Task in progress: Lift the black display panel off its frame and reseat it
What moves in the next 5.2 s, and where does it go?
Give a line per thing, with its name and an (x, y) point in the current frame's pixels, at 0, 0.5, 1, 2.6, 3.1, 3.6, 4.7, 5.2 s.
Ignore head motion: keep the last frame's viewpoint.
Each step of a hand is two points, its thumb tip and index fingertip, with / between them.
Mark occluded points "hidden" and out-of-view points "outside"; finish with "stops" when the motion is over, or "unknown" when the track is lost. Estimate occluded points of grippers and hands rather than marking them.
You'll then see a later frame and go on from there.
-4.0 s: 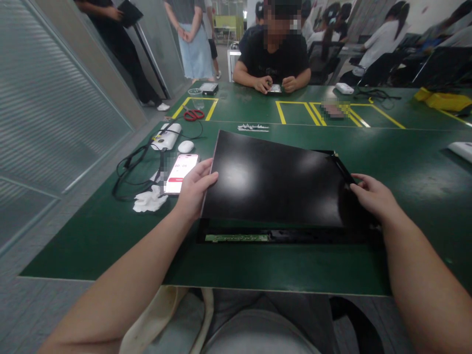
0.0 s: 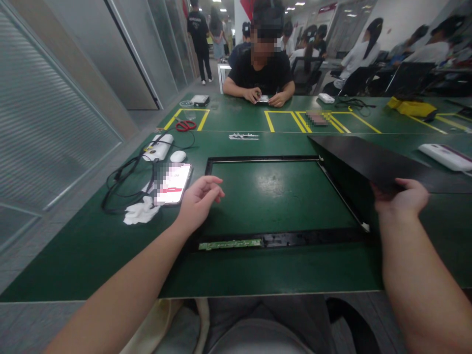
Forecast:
black display panel: hidden hidden (366, 163) (297, 166) (252, 178) (246, 180) (261, 187) (267, 189)
left hand: (220, 188)/(221, 184) (224, 192)/(225, 189) (225, 195)/(227, 193) (195, 168)/(207, 173) (169, 165)/(176, 147) unknown

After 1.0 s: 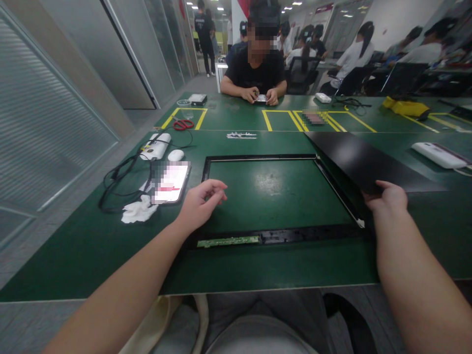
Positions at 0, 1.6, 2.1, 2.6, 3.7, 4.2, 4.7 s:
black display panel: (361, 161) (294, 164) (249, 176) (243, 178) (259, 185) (265, 186) (265, 187)
left hand: (223, 193)/(225, 191) (192, 167)/(205, 171) (166, 163)/(173, 145) unknown
right hand: (373, 185)/(382, 177) (376, 179)/(374, 166) (339, 182)/(329, 174) (337, 179)/(334, 173) (342, 181)/(340, 178) unknown

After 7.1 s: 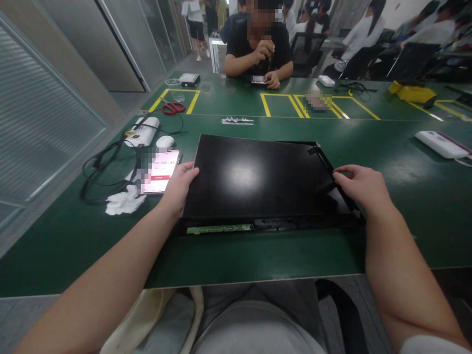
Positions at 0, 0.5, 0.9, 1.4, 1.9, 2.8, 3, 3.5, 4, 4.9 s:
left hand: (201, 170)/(200, 164) (199, 170)/(197, 166) (199, 179)/(200, 175) (199, 182)/(201, 176) (199, 181)/(200, 176) (199, 182)/(200, 177) (198, 182)/(201, 176) (200, 183)/(200, 168) (210, 186)/(205, 170) (212, 189)/(215, 179)
right hand: (335, 174)/(333, 175) (336, 175)/(334, 176) (337, 175)/(335, 176) (338, 174)/(335, 174) (339, 174)/(336, 173) (339, 173)/(336, 173) (339, 174)/(336, 173) (339, 174)/(336, 173) (339, 175)/(335, 174) (320, 177)/(317, 176)

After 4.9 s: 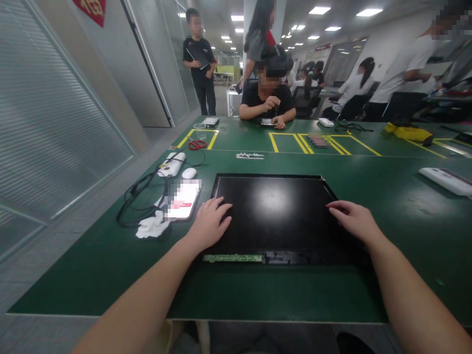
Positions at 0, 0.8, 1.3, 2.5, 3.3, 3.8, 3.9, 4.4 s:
black display panel: (274, 211) (274, 211) (273, 212) (273, 209) (275, 208) (275, 203) (276, 201) (275, 196)
left hand: (227, 217)/(230, 207) (217, 208)/(217, 197) (208, 209)/(215, 196) (219, 203)/(211, 190) (226, 204)/(222, 194) (227, 202)/(222, 186) (228, 205)/(222, 187) (214, 199)/(211, 182)
right hand: (329, 209)/(326, 208) (332, 208)/(327, 207) (336, 211)/(333, 207) (340, 210)/(336, 206) (340, 210)/(336, 206) (338, 209)/(335, 204) (338, 208)/(336, 202) (341, 201)/(341, 199)

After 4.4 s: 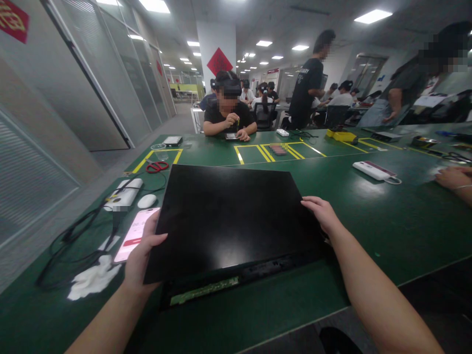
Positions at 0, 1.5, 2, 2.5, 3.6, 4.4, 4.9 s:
black display panel: (235, 212) (293, 180) (326, 180) hidden (320, 186) stops
left hand: (171, 229)/(167, 210) (167, 220)/(177, 220) (174, 216)/(190, 229) (180, 220)/(191, 231) (189, 222)/(195, 234) stops
right hand: (300, 202)/(300, 200) (338, 195)/(333, 186) (346, 195)/(349, 193) unknown

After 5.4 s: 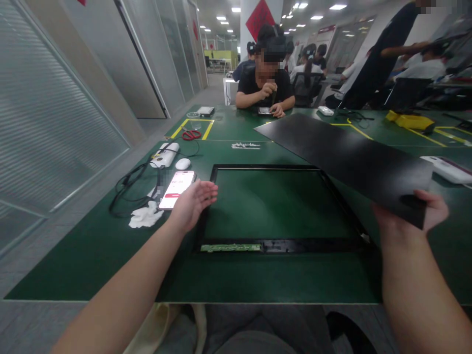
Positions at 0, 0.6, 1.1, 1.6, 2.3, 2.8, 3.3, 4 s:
black display panel: (347, 157) (276, 186) (265, 192) (244, 201) (255, 196) (253, 194) (263, 200) (258, 198)
left hand: (203, 178)/(212, 186) (194, 182)/(203, 180) (191, 186)/(197, 181) unknown
right hand: (410, 191)/(416, 174) (357, 193)/(354, 187) (335, 196)/(334, 187) (328, 192)/(333, 180) (355, 179)/(339, 180) (365, 178)/(337, 180) (375, 178)/(340, 187) (367, 178)/(336, 189)

